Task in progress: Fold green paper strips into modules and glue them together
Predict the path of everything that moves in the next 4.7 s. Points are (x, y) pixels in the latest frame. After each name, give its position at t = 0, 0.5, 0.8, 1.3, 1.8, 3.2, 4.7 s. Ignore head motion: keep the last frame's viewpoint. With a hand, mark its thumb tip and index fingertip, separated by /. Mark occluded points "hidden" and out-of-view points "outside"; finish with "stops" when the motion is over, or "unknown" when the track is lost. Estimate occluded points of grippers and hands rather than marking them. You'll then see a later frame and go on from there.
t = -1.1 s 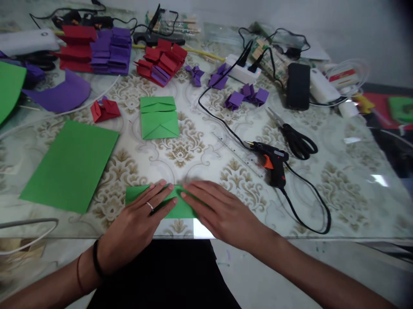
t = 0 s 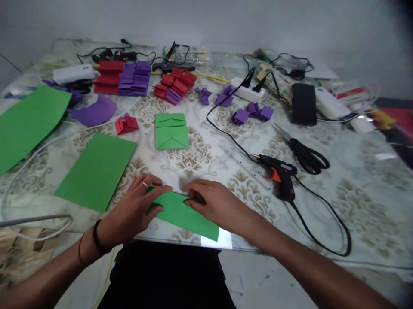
green paper strip: (180, 213) (189, 162) (183, 168) (178, 183) (181, 192) (190, 210) (183, 183)
left hand: (159, 201)/(172, 187) (192, 172)/(187, 176) (190, 172)/(185, 178) (191, 176)/(185, 186) (193, 172)/(188, 180) (192, 170)/(188, 170) unknown
right hand: (189, 201)/(185, 197) (191, 174)/(196, 176) (190, 175)/(196, 183) (191, 175)/(198, 183) (191, 172)/(200, 182) (189, 175)/(195, 180) (189, 178)/(197, 181)

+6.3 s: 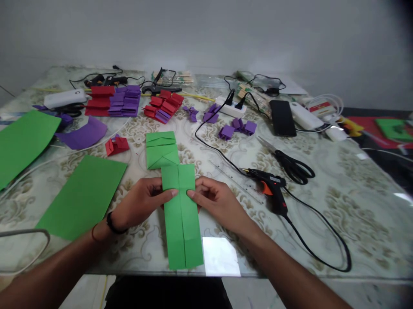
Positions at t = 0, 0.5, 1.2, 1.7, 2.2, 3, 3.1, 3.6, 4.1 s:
green paper strip: (182, 216) (185, 220) (190, 209) (190, 194) (177, 203) (177, 219) (176, 219) (176, 213) (184, 197)
folded green paper module: (162, 149) (162, 149) (161, 150) (161, 171) (165, 170) stops
left hand: (179, 192)/(180, 197) (181, 195)/(181, 201) (159, 170)/(160, 155) (171, 193)/(169, 192) (176, 190)/(177, 176) (178, 192)/(178, 192) (176, 190)/(176, 192) (179, 193)/(173, 183) unknown
right hand: (183, 193)/(193, 194) (189, 189)/(194, 185) (195, 183)/(197, 179) (202, 174)/(203, 167) (184, 187)/(184, 175) (179, 189)/(181, 192) (179, 189)/(180, 190) (179, 190)/(184, 192) (209, 197)/(198, 198)

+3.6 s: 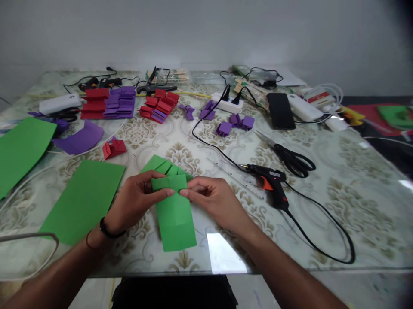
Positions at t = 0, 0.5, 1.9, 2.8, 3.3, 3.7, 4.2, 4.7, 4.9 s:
green paper strip: (175, 214) (176, 197) (177, 227) (159, 189) (173, 188) (169, 187) stops
right hand: (177, 190)/(183, 192) (207, 196)/(194, 199) (178, 201)/(183, 202) (186, 223)/(175, 184) (184, 179)/(188, 174) (182, 173)/(183, 170) (183, 177)/(181, 175) stops

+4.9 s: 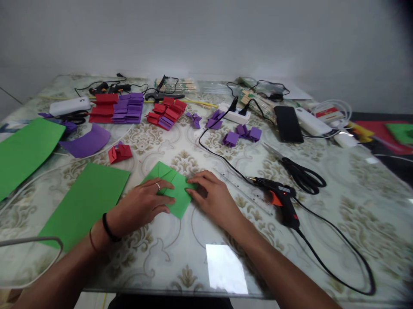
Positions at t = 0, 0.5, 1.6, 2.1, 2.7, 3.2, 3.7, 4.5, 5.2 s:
green paper strip: (179, 197) (180, 198) (182, 210) (182, 210) (182, 210) (177, 218) (176, 221) (177, 218) (180, 211)
red and purple folded paper assembly: (165, 112) (165, 112) (164, 110) (163, 132) (168, 156) (162, 148) stops
left hand: (168, 206)/(174, 204) (169, 206)/(175, 203) (159, 118)/(159, 108) (157, 146)/(159, 141) (153, 174)/(153, 172) (152, 170)/(153, 161) (151, 171)/(158, 160) (149, 171)/(155, 168) (174, 198)/(175, 172)
right hand: (188, 189)/(185, 184) (189, 191)/(185, 184) (188, 196)/(183, 188) (194, 184)/(188, 185) (188, 172)/(185, 153) (177, 221)/(176, 194) (179, 219)/(178, 195) (177, 218)/(178, 194) (186, 195)/(186, 191)

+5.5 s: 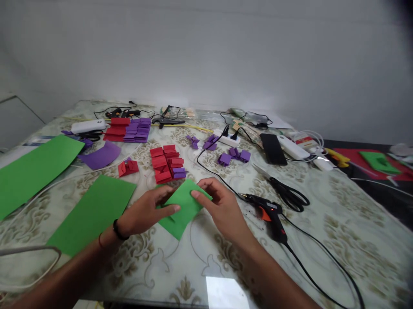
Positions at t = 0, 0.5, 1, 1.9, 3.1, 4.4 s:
green paper strip: (185, 203) (186, 195) (184, 196) (184, 192) (187, 186) (184, 187)
left hand: (180, 206)/(180, 195) (175, 195)/(175, 194) (175, 201)/(175, 193) (167, 210)/(175, 193) (164, 199)/(160, 198) (167, 198)/(164, 196)
right hand: (192, 192)/(197, 191) (196, 192)/(204, 202) (194, 196)/(195, 201) (199, 208)/(198, 193) (205, 198)/(206, 193) (207, 197)/(207, 197)

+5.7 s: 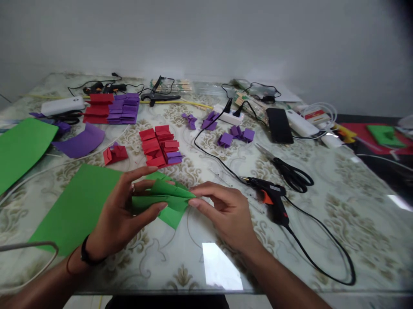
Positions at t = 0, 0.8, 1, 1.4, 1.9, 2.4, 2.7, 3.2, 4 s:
green paper strip: (164, 197) (160, 201) (163, 202) (162, 199) (168, 197) (177, 199) (179, 194) (181, 202) (175, 199)
left hand: (163, 204)/(156, 175) (163, 200)/(151, 204) (167, 201)/(156, 205) (164, 198)/(153, 203) (169, 200)/(156, 187) (156, 190)/(160, 180) (154, 190)/(159, 186) (157, 201)/(168, 202) (169, 201)/(168, 203)
right hand: (186, 198)/(186, 195) (185, 199)/(186, 202) (180, 202)/(182, 207) (185, 198)/(184, 214) (180, 200)/(185, 215) (204, 192)/(193, 189) (209, 186)/(197, 174) (187, 197)/(186, 206) (178, 204)/(177, 204)

